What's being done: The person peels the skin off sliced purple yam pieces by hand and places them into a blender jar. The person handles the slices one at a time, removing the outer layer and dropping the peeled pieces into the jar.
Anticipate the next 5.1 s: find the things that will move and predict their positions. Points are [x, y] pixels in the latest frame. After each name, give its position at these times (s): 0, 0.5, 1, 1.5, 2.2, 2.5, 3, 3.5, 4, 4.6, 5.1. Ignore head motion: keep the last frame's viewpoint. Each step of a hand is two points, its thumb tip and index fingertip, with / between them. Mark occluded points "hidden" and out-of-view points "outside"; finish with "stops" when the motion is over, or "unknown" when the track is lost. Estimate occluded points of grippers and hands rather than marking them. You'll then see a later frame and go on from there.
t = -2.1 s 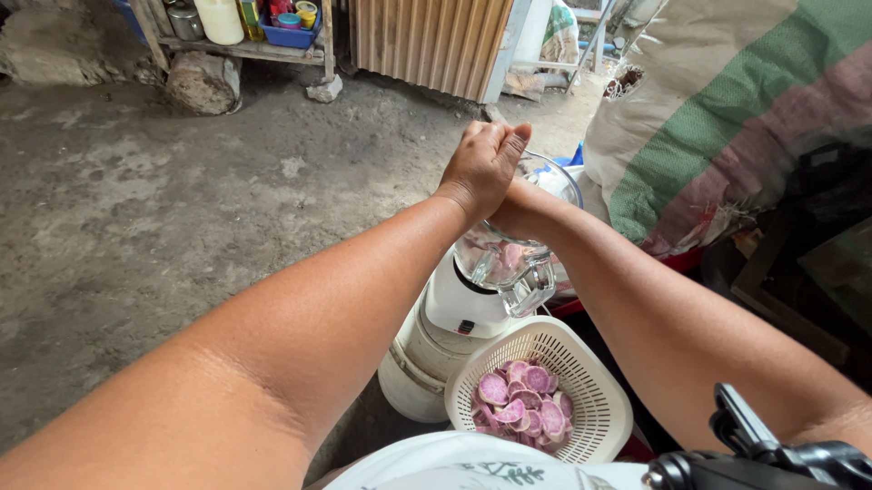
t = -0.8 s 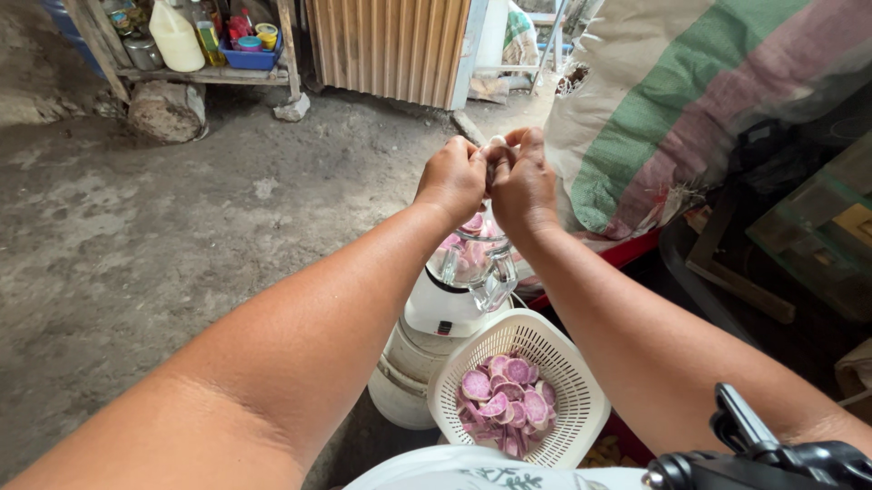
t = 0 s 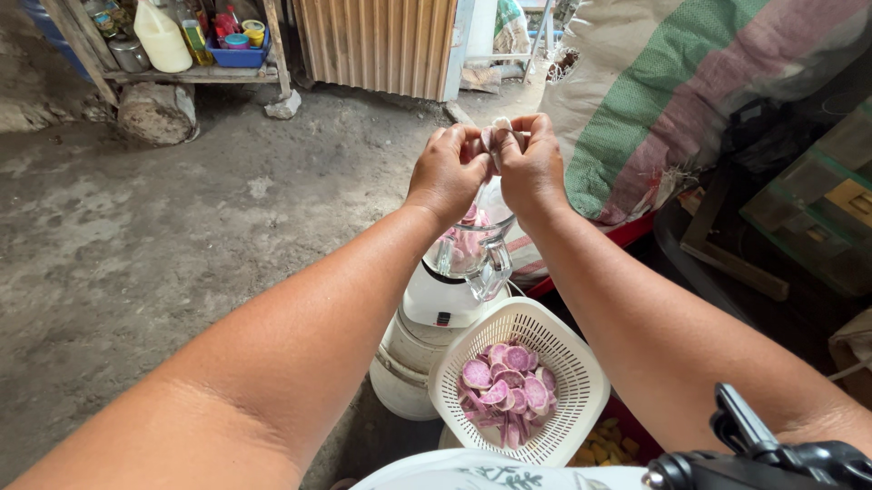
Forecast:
small white wad of tissue: [500, 127] [484, 140] [502, 136] [492, 139] [477, 134] [497, 133] [498, 130] [477, 136] [469, 143] [462, 167] [513, 143]
small round purple yam slice: [488, 140] [480, 149] [489, 156] [487, 152] [472, 146] [477, 150] [474, 144] [474, 147] [467, 151] [462, 129] [502, 152]
left hand: [486, 158]/[479, 144] [476, 146]/[480, 150] [482, 148]/[484, 163] [482, 153]/[484, 165] [466, 133]/[472, 155] [467, 134]/[474, 152] [461, 134]/[462, 143] [471, 142]/[479, 156] [471, 146]/[484, 155] [460, 135]/[466, 132] [486, 150]/[482, 144]
right hand: [499, 125]/[507, 128] [483, 143]/[491, 143] [499, 128]/[506, 132] [490, 142]/[496, 135] [475, 158]/[488, 134] [499, 136]/[504, 130] [494, 135]/[501, 131] [471, 142]/[483, 141] [471, 149]/[476, 146] [472, 168]/[471, 162] [514, 145]/[519, 141]

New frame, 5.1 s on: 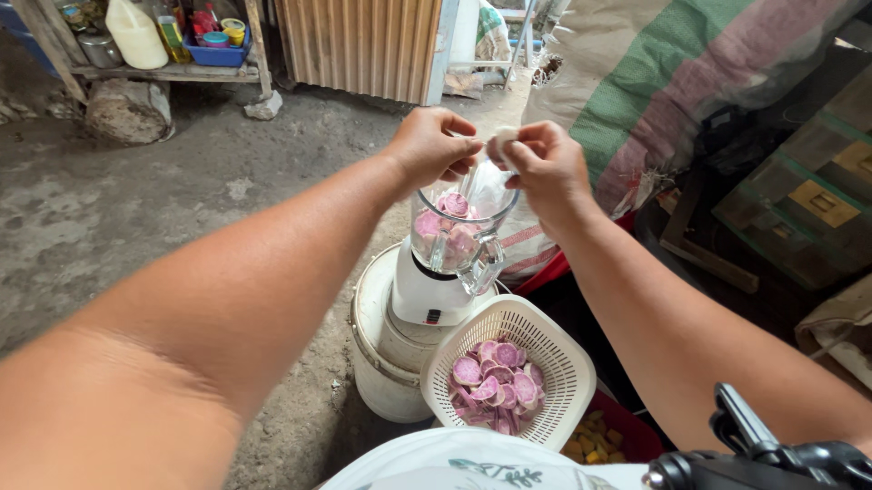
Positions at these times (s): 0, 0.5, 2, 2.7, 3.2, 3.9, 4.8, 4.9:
small white wad of tissue: [505, 140] [528, 293] [469, 143] [461, 146] [469, 145] [474, 137] [454, 161] [468, 149]
small round purple yam slice: [495, 148] [525, 305] hidden hidden hidden hidden hidden hidden
left hand: [479, 146]/[474, 141] [450, 223]/[451, 221] [467, 166]/[473, 163] [467, 173]/[477, 168] [464, 161]/[466, 154] [449, 156]/[455, 147] [440, 155]/[446, 140] [437, 156]/[446, 139]
right hand: [507, 142]/[511, 138] [532, 287]/[534, 288] [469, 147]/[483, 145] [462, 151]/[473, 146] [474, 148]/[481, 147] [467, 141]/[479, 148] [462, 166]/[469, 167] [467, 149]/[477, 156]

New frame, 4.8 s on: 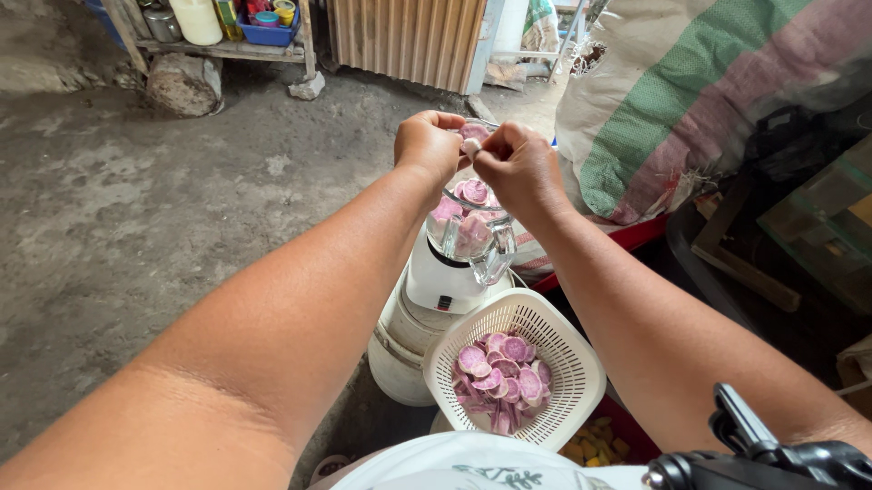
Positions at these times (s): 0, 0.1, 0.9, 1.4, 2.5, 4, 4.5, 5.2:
small white wad of tissue: [471, 147] [487, 135] [503, 117] [501, 119] [497, 133] [525, 120] [490, 131] [509, 126]
thin pink-purple yam slice: [473, 135] [468, 138] [472, 131] [486, 142] [489, 143] [486, 141] [481, 144] [478, 138]
left hand: [458, 141]/[466, 125] [456, 141]/[465, 124] [457, 127]/[468, 122] [488, 140]/[490, 149] [486, 155]/[482, 147] [480, 141]/[476, 139] [477, 140]/[471, 140] [473, 140]/[466, 133]
right hand: [479, 153]/[487, 154] [485, 135]/[496, 143] [505, 118]/[510, 123] [497, 119]/[505, 120] [498, 135]/[511, 135] [523, 116]/[526, 120] [493, 134]/[501, 134] [510, 125]/[514, 113]

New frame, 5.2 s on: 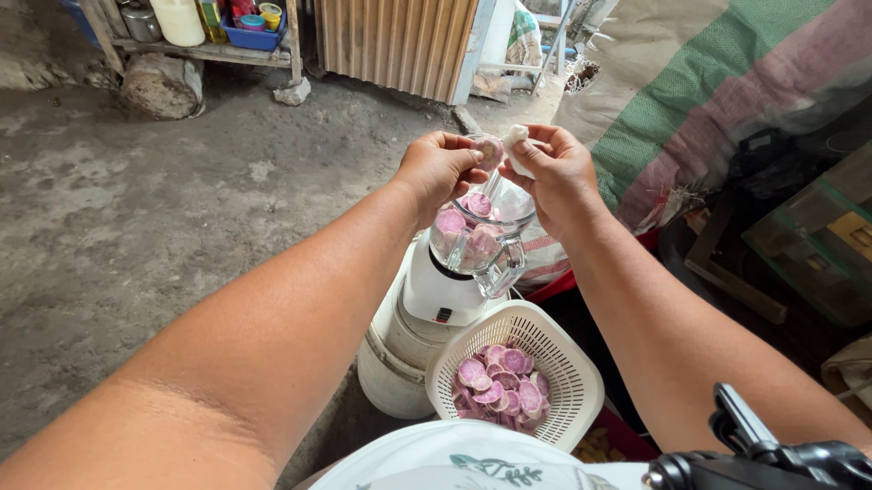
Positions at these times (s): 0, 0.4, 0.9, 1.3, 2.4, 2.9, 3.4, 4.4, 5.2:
small white wad of tissue: [516, 142] [496, 142] [506, 143] [599, 207] [583, 276] [548, 158] [495, 134] [499, 141] [524, 129]
thin pink-purple yam slice: [486, 152] [484, 152] [489, 148] [579, 202] hidden hidden hidden hidden hidden
small pale yam end piece: hidden hidden hidden hidden hidden [508, 165] [486, 144] [494, 147] [506, 147]
left hand: [482, 154]/[474, 147] [483, 157]/[471, 149] [484, 162]/[476, 154] [483, 167]/[484, 162] [486, 218]/[478, 210] [506, 160]/[509, 164] [489, 138]/[480, 142] [495, 133]/[498, 144] [497, 149]/[494, 147]
right hand: [518, 141]/[521, 129] [492, 149]/[489, 145] [504, 149]/[503, 149] [594, 211]/[586, 209] [594, 271]/[587, 260] [553, 151]/[559, 137] [498, 144]/[497, 127] [499, 150]/[495, 132] [527, 133]/[527, 123]

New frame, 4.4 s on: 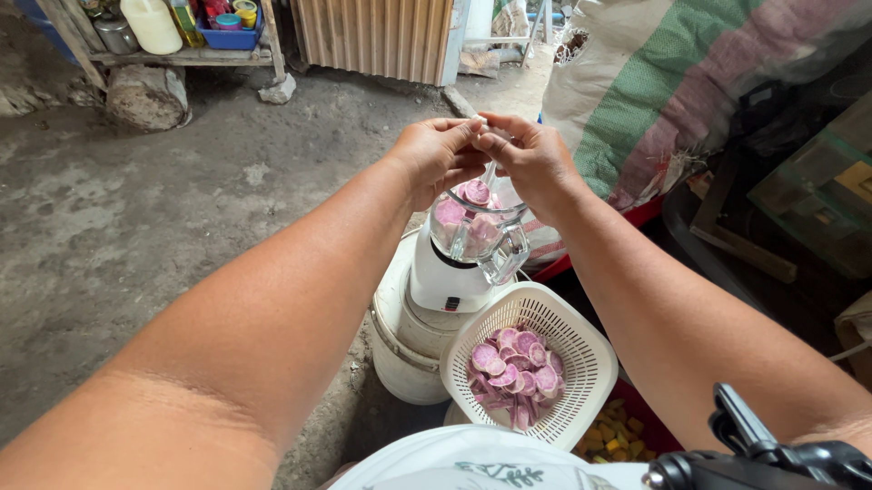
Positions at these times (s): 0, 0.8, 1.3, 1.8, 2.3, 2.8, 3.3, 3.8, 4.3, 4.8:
small white wad of tissue: [482, 128] [506, 114] [476, 135] [489, 135] [498, 118] [500, 133] [490, 132] [495, 135] [501, 133] [484, 139]
small pale yam end piece: [478, 135] [487, 132] [475, 143] [482, 148] [471, 135] [467, 145] [406, 139] [418, 146] [481, 141] [485, 149]
left hand: [477, 120]/[482, 131] [481, 136]/[478, 135] [480, 142]/[474, 145] [486, 150]/[479, 148] [479, 136]/[473, 136] [496, 142]/[483, 147] [486, 152]/[480, 143] [494, 150]/[488, 153] [501, 149]/[490, 151] [488, 162]/[488, 159]
right hand: [483, 138]/[478, 119] [509, 117]/[509, 107] [480, 136]/[480, 130] [495, 127]/[495, 128] [507, 118]/[507, 118] [508, 126]/[510, 125] [501, 125]/[506, 122] [504, 120]/[507, 122] [507, 124]/[510, 124] [492, 132]/[494, 131]

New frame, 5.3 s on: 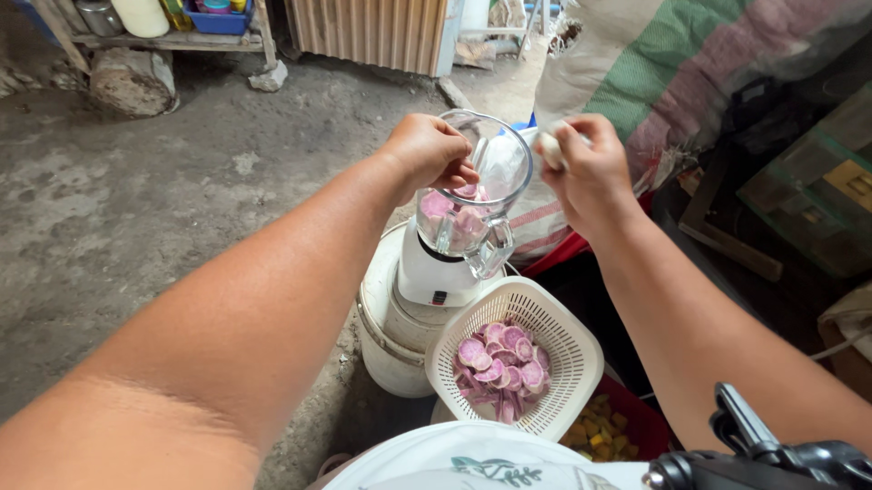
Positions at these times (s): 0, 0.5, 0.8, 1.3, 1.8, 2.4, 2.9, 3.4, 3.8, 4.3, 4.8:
small white wad of tissue: [552, 139] hidden hidden hidden hidden hidden hidden hidden [500, 106] [501, 111] [526, 105]
small pale yam end piece: [545, 150] [505, 358] [474, 403] stops
dark purple yam slice: hidden hidden hidden hidden hidden hidden hidden hidden [470, 106] [470, 119] [485, 120]
left hand: [468, 147]/[469, 149] [474, 143]/[473, 152] [474, 146]/[475, 152] [459, 123]/[463, 143] [481, 120]/[480, 128] [494, 105]/[491, 115] [493, 109]/[484, 115] [499, 105]/[485, 117] [452, 60]/[472, 96] [449, 87]/[477, 119] [486, 124]/[496, 123]
right hand: [562, 127]/[564, 124] [530, 311]/[530, 314] [581, 152]/[580, 154] [468, 158]/[472, 159] [460, 184]/[458, 190] [449, 180]/[433, 175] [446, 165]/[424, 147] [446, 169]/[427, 149] [473, 107]/[475, 99] [481, 105]/[488, 100] [505, 85]/[513, 87]

